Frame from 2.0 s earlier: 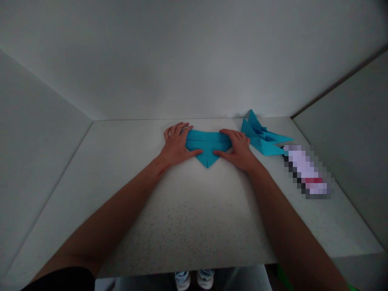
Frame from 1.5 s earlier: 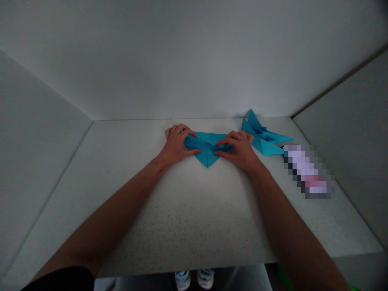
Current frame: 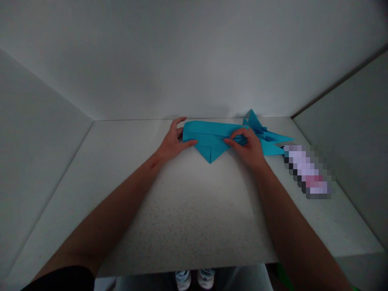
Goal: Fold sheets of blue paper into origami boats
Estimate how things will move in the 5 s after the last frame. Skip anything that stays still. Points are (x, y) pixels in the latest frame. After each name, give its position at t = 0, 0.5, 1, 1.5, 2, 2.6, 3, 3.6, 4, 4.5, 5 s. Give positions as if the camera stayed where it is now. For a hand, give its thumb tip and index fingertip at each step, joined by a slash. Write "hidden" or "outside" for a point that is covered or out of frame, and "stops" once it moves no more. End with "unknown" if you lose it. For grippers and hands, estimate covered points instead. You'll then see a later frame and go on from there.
blue paper sheet: (211, 140) (208, 133) (205, 135) (206, 133) (207, 133) (210, 126) (213, 127) (211, 131) (207, 127) (204, 128) (211, 127)
left hand: (198, 140)/(188, 124) (189, 134)/(188, 133) (182, 127)/(188, 129) (187, 129)/(177, 124) (186, 128)/(178, 126) (187, 141)/(192, 122) (193, 140)/(195, 130) (194, 140)/(193, 131) (190, 128)/(187, 128) (188, 126)/(184, 129) (189, 127)/(178, 127)
right hand: (224, 139)/(228, 140) (232, 137)/(229, 129) (235, 136)/(224, 135) (225, 138)/(230, 125) (226, 136)/(229, 130) (234, 129)/(240, 124) (235, 128)/(237, 127) (235, 128)/(235, 126) (224, 139)/(229, 129) (224, 139)/(226, 139) (232, 131)/(240, 129)

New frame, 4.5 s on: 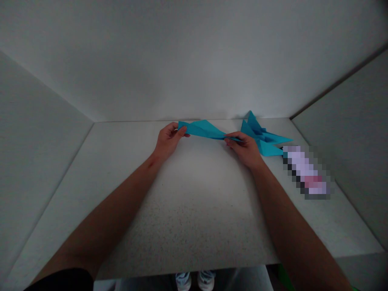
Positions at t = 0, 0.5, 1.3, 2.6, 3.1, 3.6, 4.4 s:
blue paper sheet: (204, 129) (210, 128) (215, 123) (216, 145) (215, 145) (207, 143) (204, 141)
left hand: (187, 128)/(184, 130) (189, 129)/(178, 128) (187, 128)/(185, 130) (198, 145)/(195, 140) (199, 147)/(196, 146) (189, 135)/(187, 139) (196, 139)/(190, 140)
right hand: (223, 140)/(226, 140) (231, 132)/(239, 130) (240, 130)/(242, 132) (234, 130)/(240, 128) (234, 130)/(239, 128) (230, 139)/(227, 132) (218, 158)/(211, 142)

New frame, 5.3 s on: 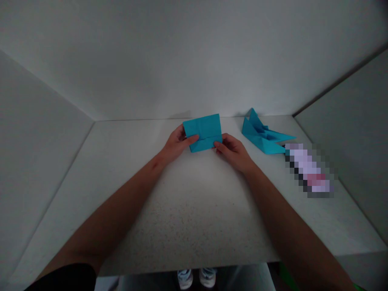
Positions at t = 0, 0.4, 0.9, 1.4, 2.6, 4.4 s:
blue paper sheet: (204, 133) (208, 141) (210, 136) (213, 134) (208, 138) (214, 142)
left hand: (198, 137)/(195, 127) (206, 158)/(205, 130) (205, 151)/(203, 143) (201, 148)/(202, 130) (201, 139)/(201, 132) (206, 152)/(210, 134)
right hand: (214, 145)/(214, 145) (221, 140)/(225, 139) (218, 141)/(222, 139) (221, 136)/(225, 125) (217, 139)/(219, 136) unknown

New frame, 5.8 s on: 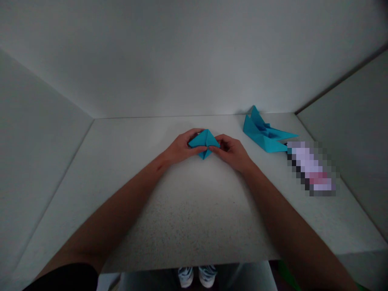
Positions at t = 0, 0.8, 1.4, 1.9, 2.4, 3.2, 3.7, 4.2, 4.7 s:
blue paper sheet: (205, 141) (210, 126) (206, 133) (203, 133) (203, 134) (250, 148) (244, 146) (200, 144) (199, 139)
left hand: (208, 148)/(205, 136) (186, 119)/(188, 126) (199, 132)/(194, 139) (188, 120)/(185, 130) (185, 119)/(187, 128) (180, 118)/(192, 122) (184, 118)/(194, 125) (200, 137)/(200, 128) (194, 139)/(196, 132)
right hand: (208, 148)/(211, 143) (229, 127)/(232, 135) (213, 141)/(216, 149) (220, 138)/(223, 127) (216, 147)/(216, 146) (275, 160)/(280, 156) (261, 156)/(261, 152) (211, 132)/(209, 130) (209, 133)/(217, 122)

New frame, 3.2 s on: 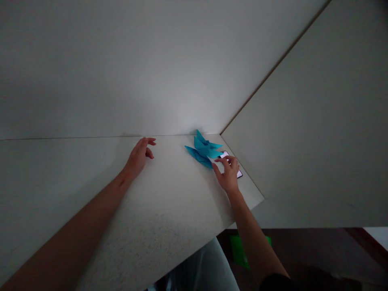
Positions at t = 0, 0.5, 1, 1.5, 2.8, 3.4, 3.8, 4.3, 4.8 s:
blue paper sheet: (199, 158) (196, 157) (164, 159) (162, 155) (170, 159) (157, 152) (163, 153) (163, 158) (164, 161)
left hand: (146, 137)/(154, 141) (150, 138)/(157, 143) (164, 152)/(162, 146) (157, 155)/(158, 149) (172, 169)/(162, 141) (140, 146)/(131, 137) (148, 153)/(145, 143) (150, 154)/(149, 146) (153, 160)/(151, 138)
right hand: (215, 163)/(216, 160) (207, 163)/(207, 160) (172, 148)/(170, 147) (171, 149)/(175, 140) (170, 150)/(168, 155) (172, 157)/(176, 163) (178, 149)/(183, 155) (178, 156)/(172, 144) (167, 153)/(164, 144)

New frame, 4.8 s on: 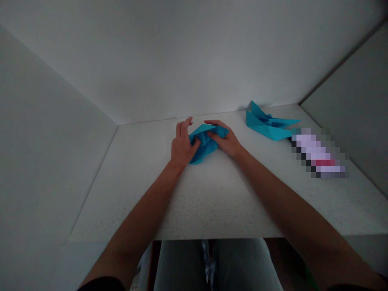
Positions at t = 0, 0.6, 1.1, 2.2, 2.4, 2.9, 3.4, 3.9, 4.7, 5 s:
blue paper sheet: (205, 141) (208, 142) (208, 142) (199, 140) (203, 138) (204, 138) (201, 130) (206, 130) (198, 129) (153, 154)
left hand: (195, 139)/(192, 118) (197, 141)/(196, 121) (196, 141)/(196, 122) (193, 140)/(182, 114) (191, 139)/(188, 123) (191, 138)/(190, 137) (181, 126)/(175, 130) (186, 128)/(194, 125) (166, 120)/(159, 125) (126, 143)/(118, 148)
right hand: (206, 132)/(204, 123) (208, 134)/(210, 122) (210, 129)/(210, 126) (201, 153)/(214, 147) (206, 140)/(213, 145) (213, 136)/(216, 142) (219, 119)/(223, 123) (222, 118)/(218, 115) (228, 114)/(226, 115) (216, 120)/(215, 124)

